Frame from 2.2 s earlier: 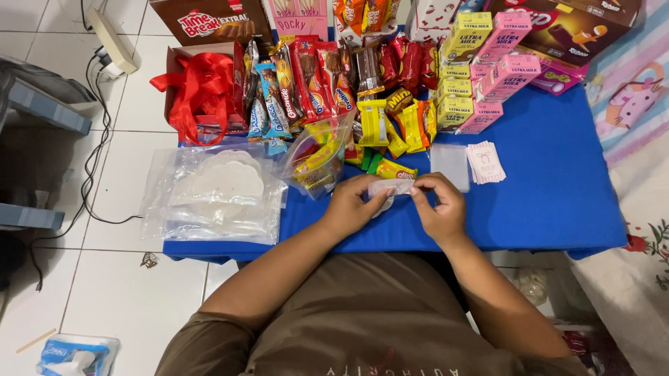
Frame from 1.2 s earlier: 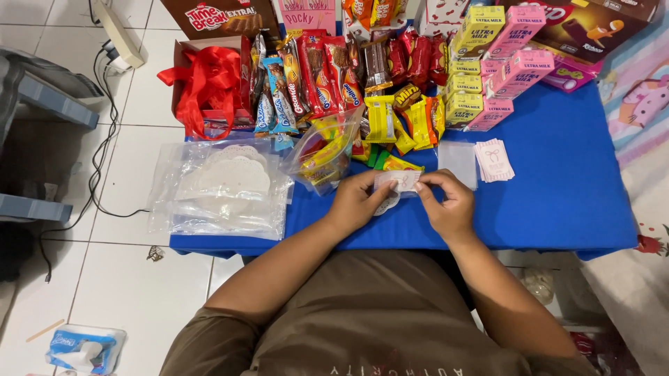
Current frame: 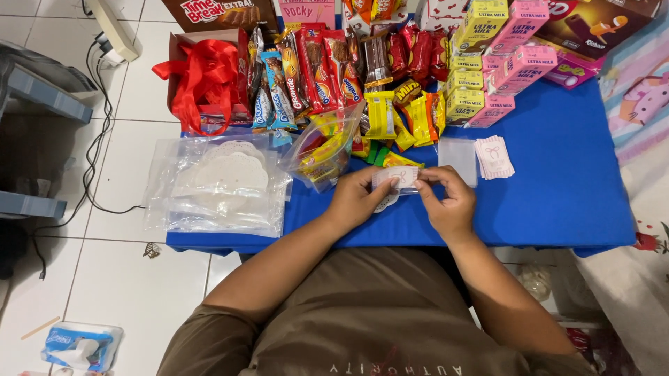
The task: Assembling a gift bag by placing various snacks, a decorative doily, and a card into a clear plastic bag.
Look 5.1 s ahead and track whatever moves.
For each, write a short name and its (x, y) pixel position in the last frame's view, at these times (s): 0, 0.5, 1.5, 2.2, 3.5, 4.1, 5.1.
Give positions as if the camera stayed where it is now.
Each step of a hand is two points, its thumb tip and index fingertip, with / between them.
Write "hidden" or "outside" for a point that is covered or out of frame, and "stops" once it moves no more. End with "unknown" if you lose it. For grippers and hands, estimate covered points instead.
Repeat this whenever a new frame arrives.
pink bow card in clear sleeve: (397, 176) (396, 178) (402, 188) (415, 176) (431, 98) (408, 120) (384, 160)
clear plastic bag of snacks: (323, 150) (323, 150) (323, 150) (328, 151) (377, 167) (377, 177) (376, 179)
left hand: (394, 181)/(394, 176) (394, 182)/(394, 176) (402, 194)/(407, 187) (334, 182)/(303, 145) (362, 192)/(364, 160) (363, 196)/(365, 157) (368, 197)/(371, 164)
right hand: (416, 178)/(422, 172) (415, 179)/(419, 174) (417, 186)/(417, 184) (433, 175)/(433, 176) (460, 94)/(461, 86) (423, 115)/(411, 107) (385, 151)/(378, 151)

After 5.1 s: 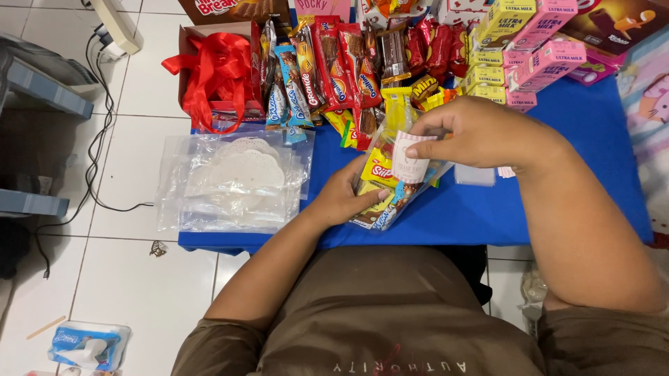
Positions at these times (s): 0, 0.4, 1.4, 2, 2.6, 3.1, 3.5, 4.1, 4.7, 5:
pink bow card in clear sleeve: (412, 157) (445, 136) (430, 163) (415, 165) (406, 166) (392, 167) (388, 168) (384, 167) (370, 171) (363, 172)
clear plastic bag of snacks: (395, 175) (414, 150) (412, 159) (410, 159) (407, 157) (406, 156) (403, 155) (398, 153) (389, 147) (358, 159)
left hand: (391, 195)/(392, 160) (356, 170)/(377, 151) (375, 174)/(362, 147) (375, 173)/(360, 145) (374, 173)/(360, 145) (373, 173)/(356, 146) (371, 171)/(354, 145) (370, 170)/(352, 143) (372, 174)/(349, 136) (360, 157)/(358, 132)
right hand: (413, 148)/(405, 148) (454, 123)/(452, 125) (465, 177)/(448, 158) (462, 172)/(441, 155) (457, 164)/(436, 148) (452, 158)/(424, 145) (451, 158)/(422, 145) (448, 158)/(413, 149) (423, 134)/(406, 127) (365, 143)/(355, 146)

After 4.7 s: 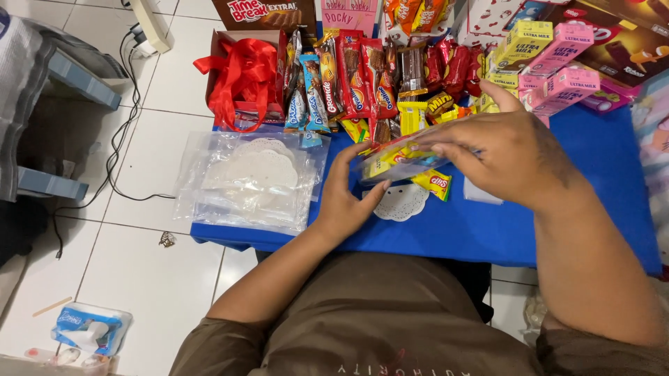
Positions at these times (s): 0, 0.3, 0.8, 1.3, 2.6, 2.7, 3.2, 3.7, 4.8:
pink bow card in clear sleeve: (385, 178) (377, 179) (365, 181) (364, 180) (358, 180) (357, 180) (357, 182) hidden hidden
clear plastic bag of snacks: (406, 157) (375, 166) (373, 158) (377, 157) (372, 156) (370, 157) (369, 158) stops
left hand: (386, 181)/(368, 143) (377, 164)/(376, 140) (364, 154)/(362, 132) (349, 138)/(361, 142) (344, 135)/(357, 142) (344, 134)/(356, 141) (345, 136)/(356, 142) (348, 141)/(356, 145) (367, 153)/(359, 151)
right hand: (440, 146)/(424, 138) (383, 150)/(374, 153) (381, 159)/(382, 135) (415, 141)/(402, 149) (399, 142)/(398, 144) (398, 141)/(398, 144) (389, 147)/(390, 148) (378, 152)/(393, 130) (379, 153)/(389, 136)

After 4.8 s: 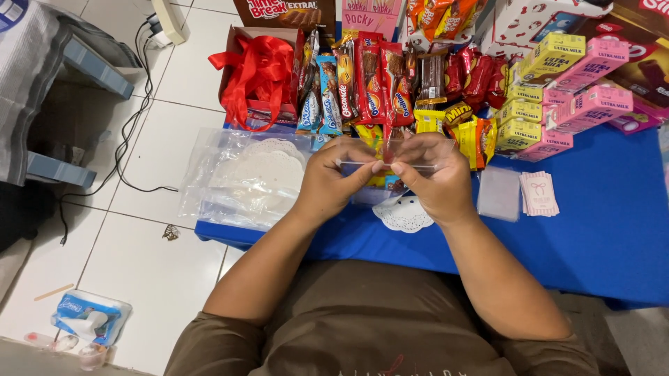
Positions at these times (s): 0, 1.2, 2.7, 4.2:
pink bow card in clear sleeve: hidden (377, 199) (336, 206) hidden
clear plastic bag of snacks: (382, 172) (390, 177) (338, 172) (404, 200)
folded white paper doily: (403, 214) (403, 214) (423, 179) (417, 122)
left hand: (382, 165)/(374, 161) (371, 159)/(376, 164) (293, 151)/(312, 157) (393, 142)/(383, 154)
right hand: (394, 165)/(406, 147) (428, 163)/(438, 142) (432, 172)/(431, 152) (422, 152)/(444, 116)

